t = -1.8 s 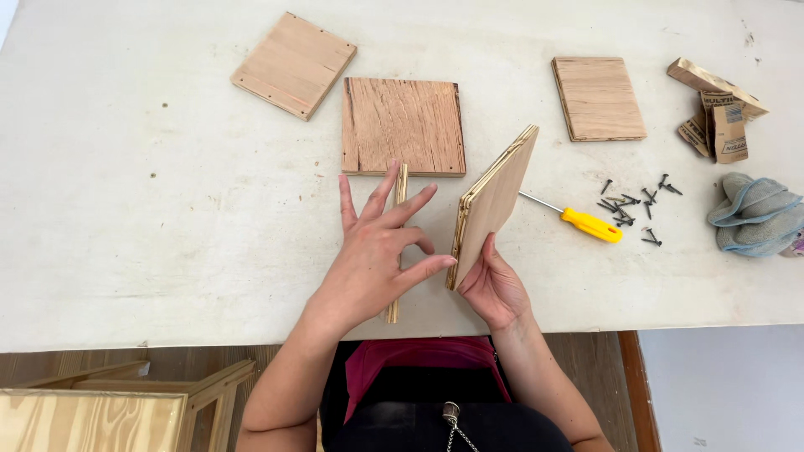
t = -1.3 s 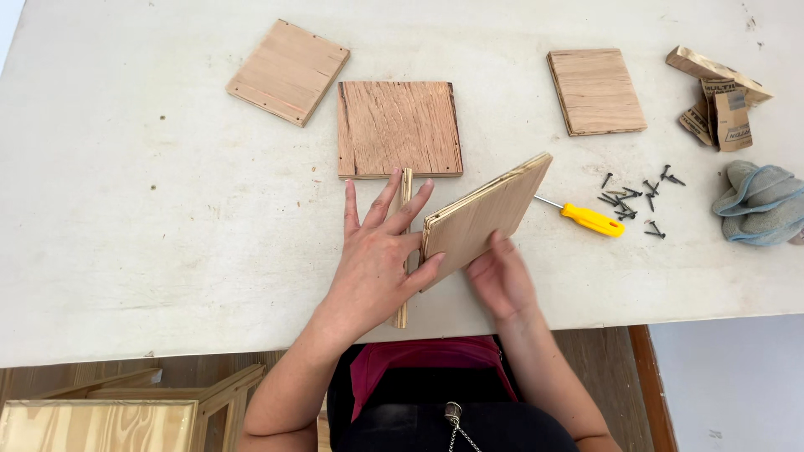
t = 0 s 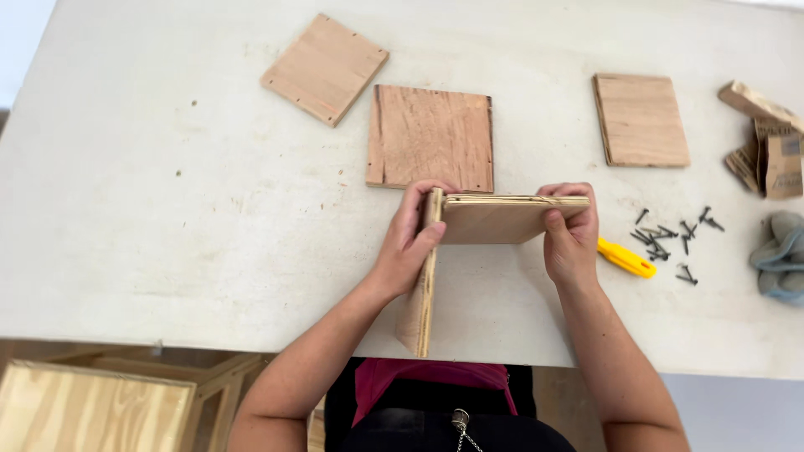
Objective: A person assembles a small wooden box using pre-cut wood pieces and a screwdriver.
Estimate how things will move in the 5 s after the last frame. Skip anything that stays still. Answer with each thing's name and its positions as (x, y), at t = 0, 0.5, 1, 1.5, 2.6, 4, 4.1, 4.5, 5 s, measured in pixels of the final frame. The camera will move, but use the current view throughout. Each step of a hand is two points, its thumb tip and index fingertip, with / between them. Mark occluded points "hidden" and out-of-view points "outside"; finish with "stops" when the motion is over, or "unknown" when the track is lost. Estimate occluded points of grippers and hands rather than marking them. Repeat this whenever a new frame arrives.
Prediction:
plywood panel with face holes: (422, 272) (418, 270) (417, 270) (420, 277) (428, 296) (514, 255) (513, 250) (514, 240) (531, 229)
plywood panel with edge holes: (513, 217) (514, 213) (508, 215) (507, 216) (505, 226) (414, 221) (421, 224) stops
left hand: (444, 222)/(450, 188) (436, 221)/(446, 186) (436, 220)/(446, 185) (435, 227)/(435, 190) (471, 213)/(500, 225) (432, 233)/(440, 225) (451, 250)/(460, 231) (481, 282)/(487, 244) (491, 281)/(505, 252)
right hand: (550, 204)/(558, 195) (550, 206)/(564, 198) (547, 206)/(560, 198) (548, 206)/(558, 198) (422, 332)/(429, 321) (549, 227)/(542, 216) (543, 218)/(535, 210) (545, 212)/(532, 200) (545, 216)/(529, 205)

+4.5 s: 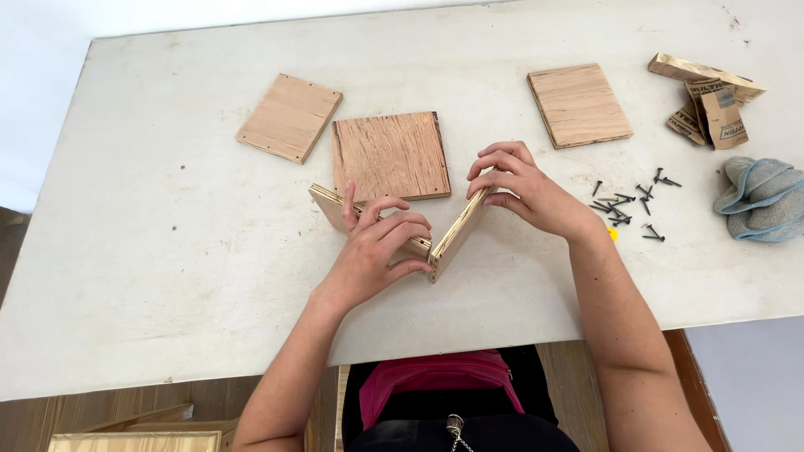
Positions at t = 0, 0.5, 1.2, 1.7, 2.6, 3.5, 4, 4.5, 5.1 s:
plywood panel with face holes: (460, 230) (470, 217) (478, 204) (481, 205) (473, 211) (471, 212) stops
black screw: hidden hidden hidden hidden (463, 274) (453, 266) (453, 264) (453, 260) (459, 268)
yellow-handled screwdriver: (611, 232) (611, 232) (557, 222) (575, 212) stops
left hand: (433, 272)/(432, 236) (444, 270)/(447, 240) (445, 269)/(450, 253) stops
right hand: (480, 200)/(467, 192) (482, 204)/(466, 197) (552, 233)/(554, 208) (609, 179)/(616, 175) (465, 284)/(471, 277) (447, 271)/(453, 263) (450, 267)/(450, 271) (452, 267)/(450, 294) (459, 266)/(453, 306)

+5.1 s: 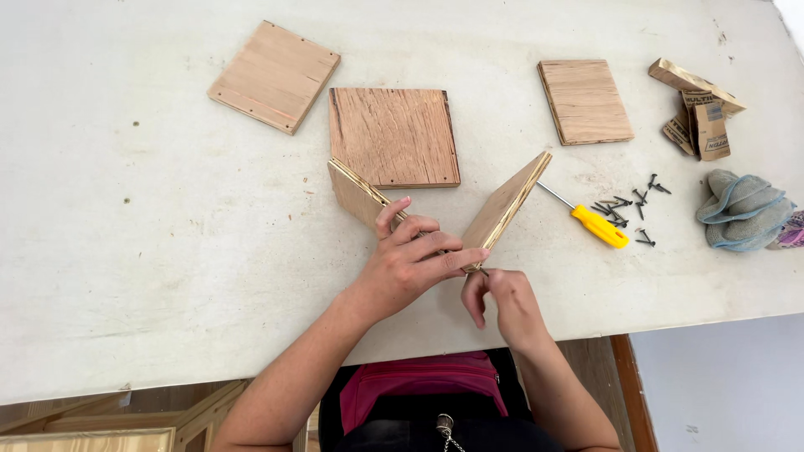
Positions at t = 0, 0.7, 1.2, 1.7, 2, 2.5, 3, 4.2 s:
plywood panel with edge holes: (393, 218) (394, 219) (397, 210) (406, 261) (424, 266) (431, 263) stops
black screw: (485, 271) (483, 269) (489, 268) hidden hidden hidden (516, 275) (514, 276)
left hand: (468, 271)/(482, 251) (464, 270)/(486, 251) (450, 257)/(452, 231) (466, 263)/(487, 241) (479, 268)/(499, 245) (475, 254)/(511, 232) (461, 262)/(517, 248) (471, 257)/(513, 251)
right hand: (488, 270)/(474, 310) (469, 284)/(476, 285) (496, 261)/(483, 287) (511, 266)/(505, 279) (512, 271)/(503, 279) (524, 270)/(520, 279) (511, 278)/(515, 272) (523, 274)/(512, 278)

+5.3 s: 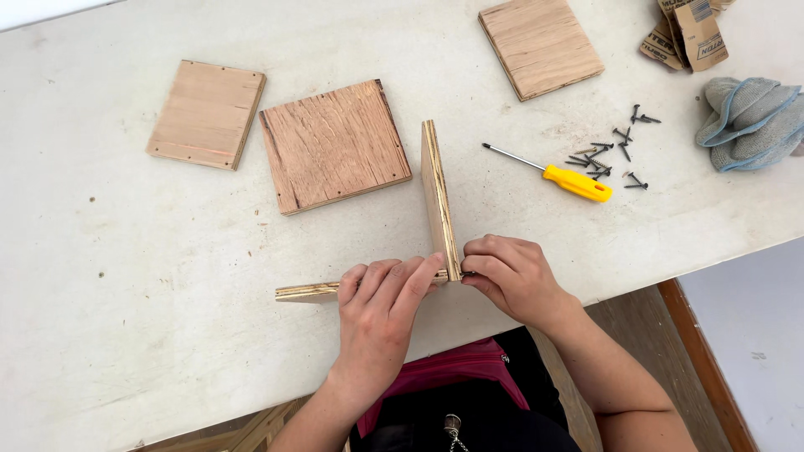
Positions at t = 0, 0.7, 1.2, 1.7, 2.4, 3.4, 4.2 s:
left hand: (424, 272)/(437, 257) (414, 272)/(434, 271) (411, 274)/(432, 272) (426, 283)/(425, 281) (447, 298)/(442, 286) (448, 291)/(441, 278) (458, 279)/(444, 268)
right hand: (462, 275)/(466, 266) (468, 277)/(476, 281) (465, 271)/(485, 293) (479, 163)/(453, 115) (406, 156)/(412, 150) (415, 139)/(414, 146) (471, 273)/(474, 258)

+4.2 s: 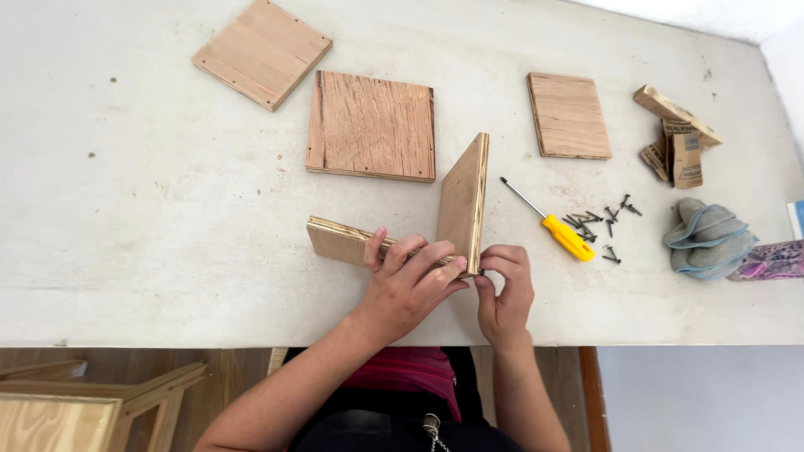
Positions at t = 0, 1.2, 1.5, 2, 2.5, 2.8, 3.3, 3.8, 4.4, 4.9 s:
plywood panel with face holes: (465, 205) (481, 206) (482, 209) (487, 213) (488, 215) (491, 212) stops
left hand: (464, 278)/(461, 261) (458, 277)/(461, 258) (457, 279)/(460, 260) (459, 277)/(460, 257) (453, 270)/(461, 259) (450, 270)/(461, 264) (459, 275)/(468, 254) stops
right hand: (478, 275)/(483, 265) (470, 281)/(474, 263) (481, 267)/(470, 282) (486, 266)/(471, 288) (480, 272)/(479, 267) (473, 281)/(482, 263) (474, 278)/(476, 269) (484, 279)/(476, 283) (480, 276)/(476, 278) (476, 278)/(477, 273)

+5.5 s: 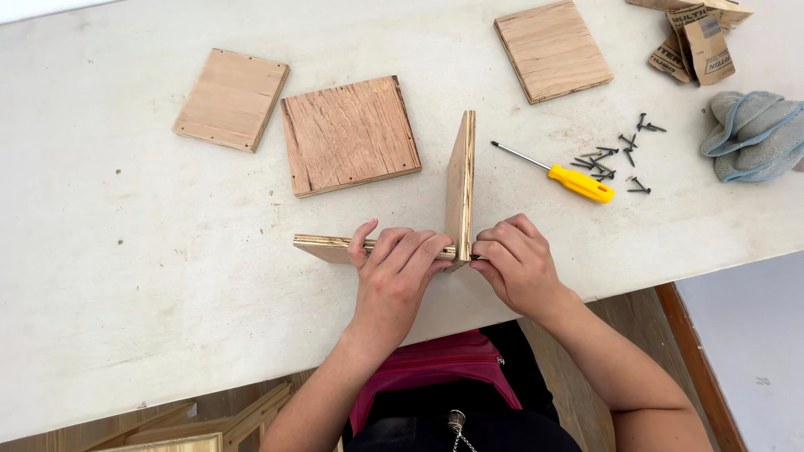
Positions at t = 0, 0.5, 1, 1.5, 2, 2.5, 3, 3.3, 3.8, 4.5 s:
plywood panel with face holes: (462, 187) (460, 188) (444, 197) (442, 200) (450, 198) (457, 192) (457, 193) (457, 192) (457, 194) (451, 196)
plywood panel with edge holes: (374, 251) (373, 251) (367, 261) (371, 284) (379, 278) (387, 273) (386, 269) (383, 275) (389, 274) (388, 279)
yellow-handled screwdriver: (557, 173) (557, 173) (557, 173) (557, 173) (557, 173) (557, 173) (557, 173) (557, 173) (562, 172) (582, 260)
left hand: (449, 258)/(448, 239) (454, 266)/(446, 239) (448, 273)/(448, 243) (450, 277)/(453, 254) (443, 261)/(443, 270) (449, 265)/(443, 274) (447, 263)/(444, 272) (455, 270)/(447, 270) (406, 261)/(474, 232) (461, 286)/(475, 244)
right hand: (466, 260)/(471, 254) (506, 175)/(484, 135) (435, 154)/(434, 107) (425, 168)/(417, 103) (436, 163)/(427, 105) (436, 164)/(436, 104) (437, 164)/(436, 104) (521, 129)/(526, 77) (569, 194)/(578, 165) (603, 261)/(599, 252)

